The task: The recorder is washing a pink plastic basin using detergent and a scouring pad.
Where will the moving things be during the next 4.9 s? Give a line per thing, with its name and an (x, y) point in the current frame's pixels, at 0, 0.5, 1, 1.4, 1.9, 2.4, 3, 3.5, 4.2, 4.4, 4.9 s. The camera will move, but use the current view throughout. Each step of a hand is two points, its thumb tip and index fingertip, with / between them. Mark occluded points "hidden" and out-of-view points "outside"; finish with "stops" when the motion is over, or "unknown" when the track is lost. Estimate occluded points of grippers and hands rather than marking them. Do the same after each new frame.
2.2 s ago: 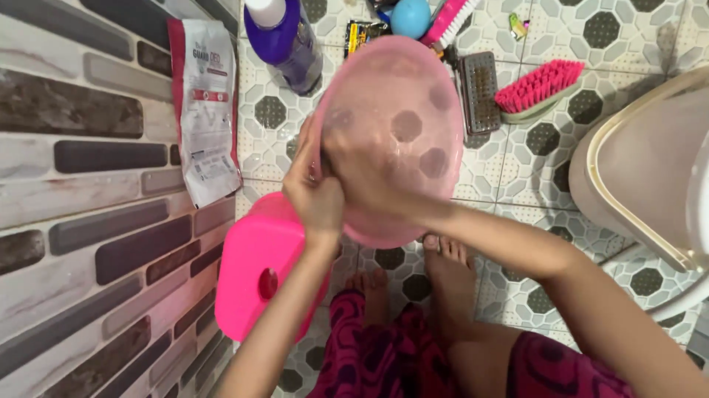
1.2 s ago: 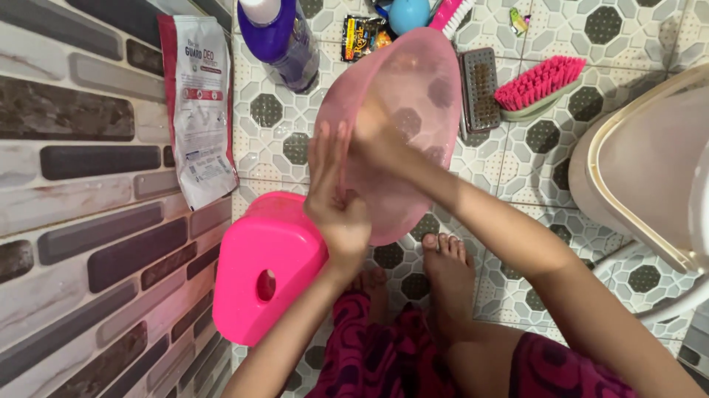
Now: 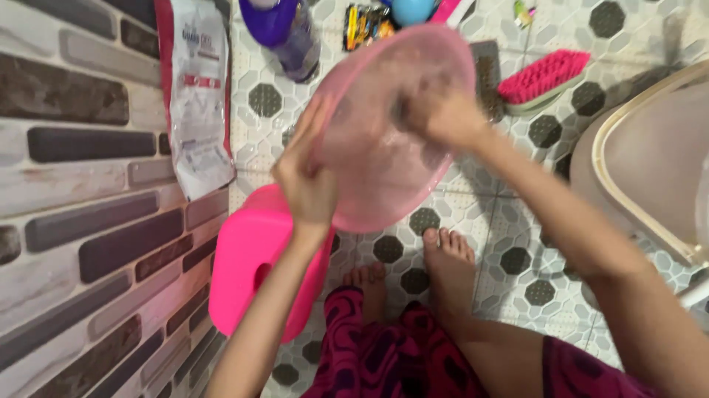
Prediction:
grey steel scouring pad: (403, 111) (356, 188) (387, 51) (354, 177) (345, 104) (371, 165) (346, 175) (363, 136) (385, 85) (325, 149) (369, 193)
left hand: (309, 167)/(317, 97) (335, 175)/(343, 118) (304, 159)/(319, 96) (331, 156)/(329, 107) (347, 169)/(329, 124) (349, 189)/(332, 137) (345, 198)/(330, 129) (348, 198)/(330, 134) (342, 208)/(315, 143) (338, 206)/(315, 140) (340, 182)/(344, 120)
right hand: (409, 123)/(395, 110) (342, 185)/(347, 159) (404, 95)/(382, 79) (347, 176)/(352, 147) (356, 106)/(354, 69) (363, 176)/(368, 144) (342, 194)/(332, 169) (342, 153)/(349, 124) (371, 96)/(385, 75) (335, 120)/(338, 109) (356, 203)/(349, 166)

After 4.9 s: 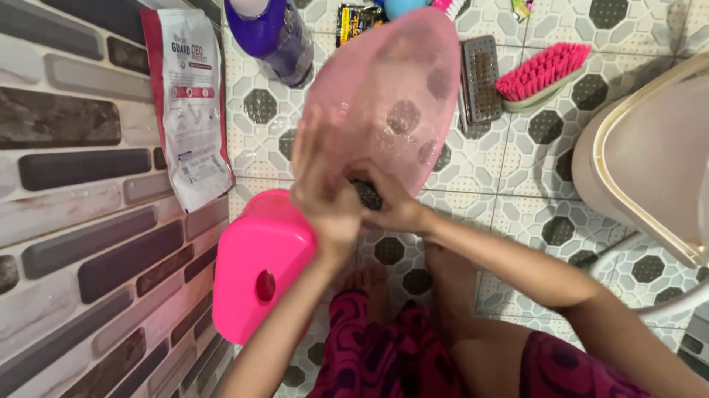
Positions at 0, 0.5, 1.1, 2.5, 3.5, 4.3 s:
translucent pink plastic basin: (381, 116) (386, 105) (387, 110) (349, 127) (374, 152) (383, 147)
grey steel scouring pad: (367, 193) (396, 67) (401, 44) (484, 96) hidden (327, 111)
left hand: (335, 187)/(336, 123) (313, 143)/(340, 72) (310, 150)/(329, 72) (257, 128)/(293, 144) (326, 143)/(342, 155) (384, 186)/(368, 172)
right hand: (353, 204)/(346, 166) (389, 90)/(379, 72) (404, 79)/(397, 57) (502, 70)/(476, 69) (343, 122)/(343, 117) (316, 106)/(319, 103)

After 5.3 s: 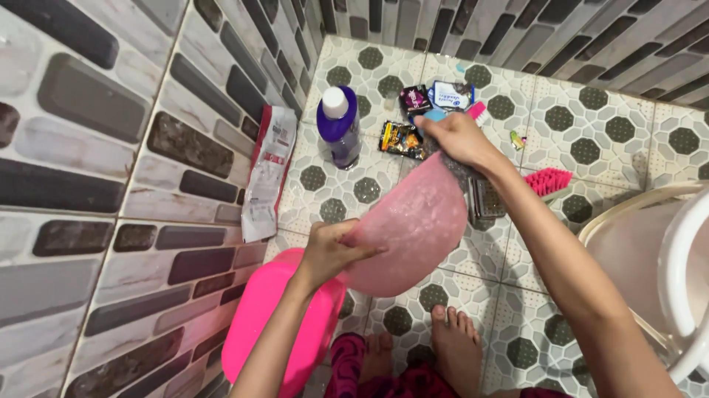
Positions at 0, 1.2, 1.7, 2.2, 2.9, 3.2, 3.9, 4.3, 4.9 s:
translucent pink plastic basin: (407, 230) (406, 202) (391, 196) (405, 182) (385, 158) (365, 166) (370, 176) (391, 179) (390, 212)
grey steel scouring pad: (449, 155) (391, 144) (444, 140) (446, 124) (369, 191) (434, 161) (442, 163) (425, 202) (439, 170)
left hand: (378, 249)/(372, 233) (363, 193)/(356, 209) (334, 196)/(321, 222) (349, 179)/(345, 199) (330, 168)/(337, 178) (310, 178)/(323, 193) (313, 190)/(322, 205) (323, 195)/(326, 204) (328, 219)/(327, 229)
right hand: (419, 117)/(435, 145) (401, 114)/(402, 114) (435, 104)/(431, 111) (441, 85)/(442, 94) (367, 193)/(369, 189) (433, 122)/(438, 138) (431, 127)/(437, 137) (372, 179)/(373, 162) (396, 133)/(399, 129)

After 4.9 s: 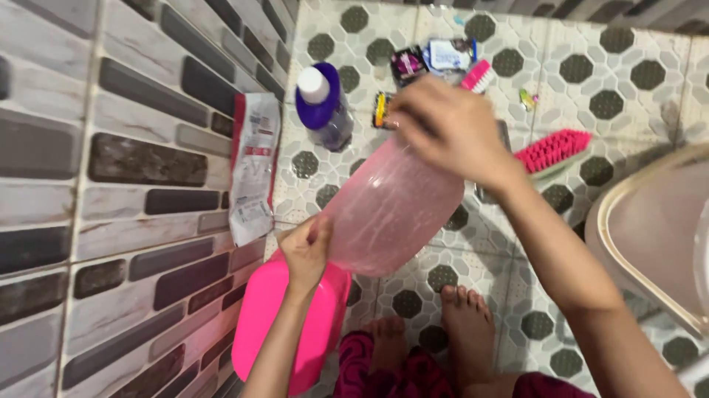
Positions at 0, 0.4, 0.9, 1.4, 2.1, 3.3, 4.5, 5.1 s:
translucent pink plastic basin: (393, 205) (393, 207) (406, 201) (402, 186) (370, 161) (371, 191) (388, 201) (374, 207)
grey steel scouring pad: (444, 160) (453, 136) (352, 166) (465, 134) (415, 175) (464, 204) (462, 147) (451, 179)
left hand: (327, 217)/(327, 227) (319, 214)/(312, 234) (348, 195)/(346, 214) (336, 187)/(334, 211) (302, 181)/(315, 208) (308, 167)/(321, 153) (328, 199)/(323, 219) (301, 200)/(301, 217)
right hand: (394, 124)/(397, 118) (423, 112)/(415, 120) (339, 177)/(370, 163) (458, 91)/(461, 101) (410, 178)/(417, 168) (470, 182)/(455, 184) (451, 135)/(449, 132) (445, 143)/(435, 140)

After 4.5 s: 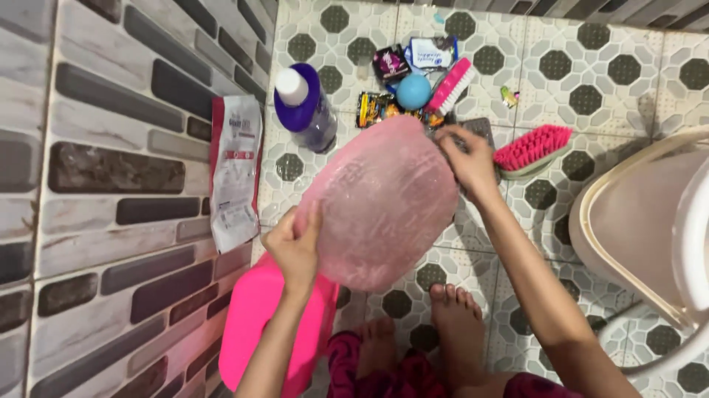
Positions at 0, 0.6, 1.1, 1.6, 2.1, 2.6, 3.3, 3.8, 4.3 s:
translucent pink plastic basin: (379, 203) (365, 210) (398, 189) (382, 185) (367, 178) (358, 168) (377, 175) (391, 192) (420, 168)
grey steel scouring pad: (452, 146) (444, 178) (456, 88) (432, 97) (404, 121) (391, 162) (446, 218) (485, 150) (465, 258)
left hand: (318, 203)/(314, 224) (291, 205)/(292, 222) (308, 195)/(309, 208) (307, 192)/(303, 226) (293, 191)/(301, 220) (282, 188)/(300, 217) (307, 195)/(320, 222) (285, 216)/(305, 240) (382, 204)/(359, 219)
right hand: (441, 134)/(438, 130) (435, 142)/(425, 139) (437, 94)/(433, 83) (419, 106)/(422, 88) (398, 135)/(395, 115) (394, 186)/(392, 162) (429, 217)/(434, 193) (479, 132)/(466, 131) (466, 221)/(441, 232)

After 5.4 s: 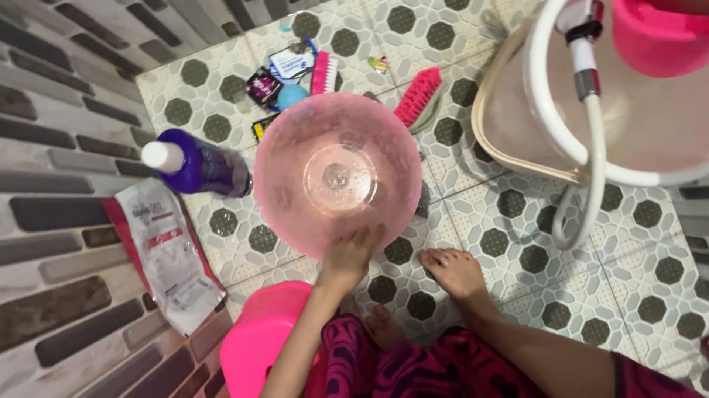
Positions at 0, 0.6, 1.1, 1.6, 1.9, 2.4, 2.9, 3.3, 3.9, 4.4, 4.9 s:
translucent pink plastic basin: (338, 176) (341, 170) (332, 170) (322, 173) (322, 178) (316, 200) (369, 216) (355, 199) (322, 177) (302, 183) (330, 207)
bright pink water mug: (661, 31) (662, 68) (650, 86) (482, 77) (383, 149) (319, 152) (428, 61) (418, 63) (625, 32) (618, 60) (636, 41)
left hand: (362, 252)/(379, 225) (350, 246)/(368, 224) (395, 244)/(386, 215) (417, 191)/(417, 191) (374, 268)/(361, 239) (340, 279)/(342, 267) (362, 221)/(354, 216) (325, 183)/(328, 197) (254, 186)/(257, 211) (224, 196)/(236, 222) (255, 221)/(273, 218)
right hand: (432, 266)/(423, 255) (483, 253)/(479, 238) (490, 256)/(488, 259) (445, 168)/(450, 173) (376, 212)/(379, 221) (350, 217)/(349, 205) (396, 163)/(405, 172) (387, 170)/(393, 167) (459, 285)/(450, 270) (453, 291)/(442, 275) (450, 293)/(440, 274)

